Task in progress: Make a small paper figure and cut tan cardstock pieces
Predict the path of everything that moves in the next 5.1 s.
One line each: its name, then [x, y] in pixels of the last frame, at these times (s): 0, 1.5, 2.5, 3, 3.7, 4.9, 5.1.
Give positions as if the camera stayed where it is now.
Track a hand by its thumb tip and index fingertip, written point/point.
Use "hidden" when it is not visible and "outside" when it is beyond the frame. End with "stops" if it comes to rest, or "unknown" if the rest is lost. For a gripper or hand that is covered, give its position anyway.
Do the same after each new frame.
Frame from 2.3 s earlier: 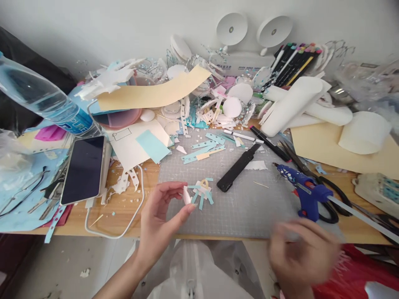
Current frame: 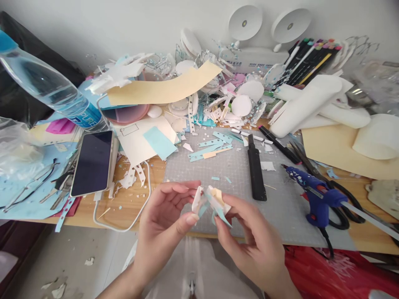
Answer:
paper figure with blue limbs: [218, 203] [207, 203] [205, 208] [205, 212] [201, 211] [199, 211] [195, 209]
small white paper rectangle: [198, 200] [206, 208] [205, 212] [206, 217] [201, 210] [195, 210] [191, 208]
left hand: [195, 212]/[188, 192] [202, 209]/[199, 206] [204, 206]/[197, 214] [208, 209]/[200, 218] [205, 207]/[202, 206] [202, 205]/[193, 201] [207, 207]/[192, 197]
right hand: [220, 220]/[221, 198] [211, 214]/[210, 196] [212, 207]/[216, 214] [211, 203]/[217, 215] [208, 208]/[214, 221] [217, 206]/[219, 207] [215, 207]/[218, 218]

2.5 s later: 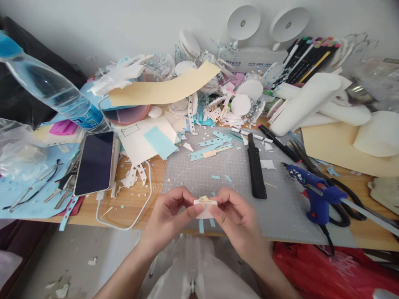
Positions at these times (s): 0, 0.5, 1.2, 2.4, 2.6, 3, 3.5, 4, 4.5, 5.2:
paper figure with blue limbs: [205, 205] [205, 210] [201, 208] [199, 208] [195, 207] [195, 211] [195, 213] [195, 215] [196, 211] [196, 200]
small white paper rectangle: [205, 209] [206, 214] [201, 207] [196, 207] [191, 206] [191, 209] [191, 212] [192, 215] [193, 210] [193, 199]
left hand: [204, 203]/[197, 211] [208, 206]/[200, 215] [205, 205]/[202, 204] [202, 202]/[193, 199] [207, 205]/[192, 195] [210, 214]/[195, 199] [210, 216]/[195, 201] [206, 216]/[196, 206] [205, 211]/[197, 200] [199, 198]/[190, 184]
right hand: [211, 205]/[216, 211] [210, 200]/[217, 212] [208, 206]/[214, 219] [217, 204]/[218, 204] [215, 204]/[218, 215] [216, 212]/[214, 214] [216, 220]/[215, 220] [211, 214]/[214, 218] [211, 208]/[215, 217] [210, 219]/[205, 218]

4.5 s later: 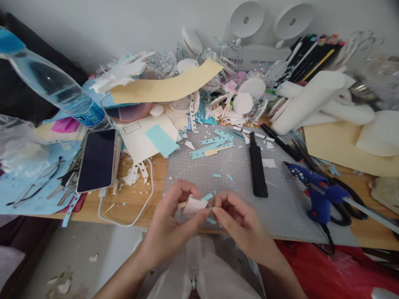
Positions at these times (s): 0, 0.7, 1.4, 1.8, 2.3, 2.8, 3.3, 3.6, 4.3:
paper figure with blue limbs: [198, 208] [198, 197] [199, 197] [196, 202] [196, 203] [200, 201] [199, 208] [202, 215] [202, 214]
small white paper rectangle: [195, 208] [195, 197] [196, 197] [193, 202] [193, 202] [198, 200] [198, 206] [200, 213] [201, 214]
left hand: [206, 208]/[199, 197] [200, 196]/[192, 181] [205, 201]/[193, 183] [209, 208]/[200, 185] [209, 210]/[199, 186] [209, 205]/[203, 190] [207, 204]/[204, 200] [211, 213]/[210, 206] [205, 216]/[207, 203]
right hand: [212, 205]/[217, 215] [212, 216]/[207, 216] [211, 215]/[212, 216] [218, 212]/[213, 219] [210, 217]/[212, 219] [211, 213]/[216, 221] [234, 206]/[225, 211] [223, 215]/[216, 212] [214, 209]/[218, 218]

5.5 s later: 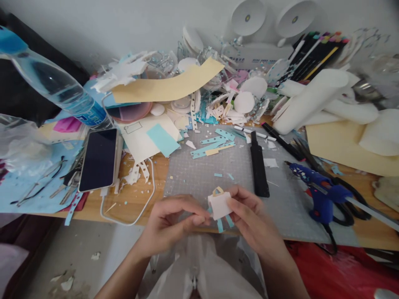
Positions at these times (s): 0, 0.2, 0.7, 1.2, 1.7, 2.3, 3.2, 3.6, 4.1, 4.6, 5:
blue hot glue gun: [320, 189] [320, 189] [320, 189] [320, 189] [320, 189] [320, 189] [320, 189] [320, 189] [320, 189] [320, 180] [324, 179]
paper figure with blue limbs: [220, 207] [219, 207] [218, 206] [216, 200] [209, 186] [208, 192] stops
small white paper rectangle: [221, 205] [219, 205] [218, 204] [216, 198] [209, 183] [209, 190] stops
black utility knife: [259, 166] [259, 166] [259, 166] [259, 166] [259, 166] [258, 156] [252, 187] [272, 192] [240, 136] [249, 160] [246, 158]
left hand: [203, 220]/[213, 221] [203, 220]/[211, 217] [204, 216]/[210, 214] [205, 202]/[201, 194] [210, 187]/[206, 178] [193, 195]/[193, 183] [267, 190]/[259, 189] [280, 183]/[271, 184] [246, 125]/[231, 134] [248, 145]/[234, 150] [261, 130]/[259, 123]
right hand: [226, 198]/[225, 204] [226, 198]/[225, 204] [224, 197]/[224, 202] [225, 194]/[225, 197] [233, 190]/[227, 182] [263, 175]/[258, 160] [260, 186]/[240, 176] [267, 197]/[246, 187] unknown

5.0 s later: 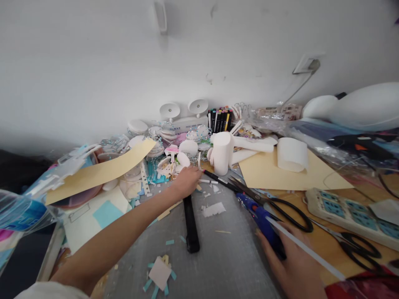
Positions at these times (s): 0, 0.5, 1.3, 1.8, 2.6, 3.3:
white marker pen: [204, 181] [214, 254] outside outside [199, 289] [170, 289]
left hand: [205, 181]/[204, 175] [184, 242]/[190, 244] outside outside outside outside
right hand: [261, 235]/[265, 219] outside/[206, 267] unknown

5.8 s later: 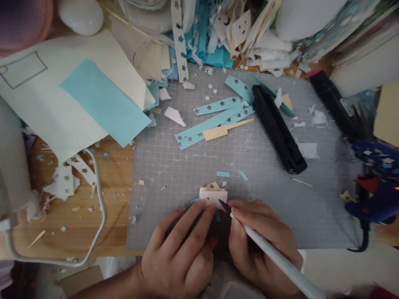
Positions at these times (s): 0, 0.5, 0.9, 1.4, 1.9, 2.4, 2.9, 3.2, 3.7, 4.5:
white marker pen: [274, 256] [288, 269] [301, 282] outside [271, 275] [267, 273] [266, 272] [267, 272] [274, 272] [330, 267]
left hand: [207, 238]/[207, 251] [209, 240]/[207, 251] [210, 237]/[206, 249] [206, 241]/[204, 251] [201, 240]/[203, 253] [202, 241]/[204, 254] [203, 242]/[204, 253] [201, 240]/[203, 253] [201, 238]/[203, 253] outside/[179, 290]

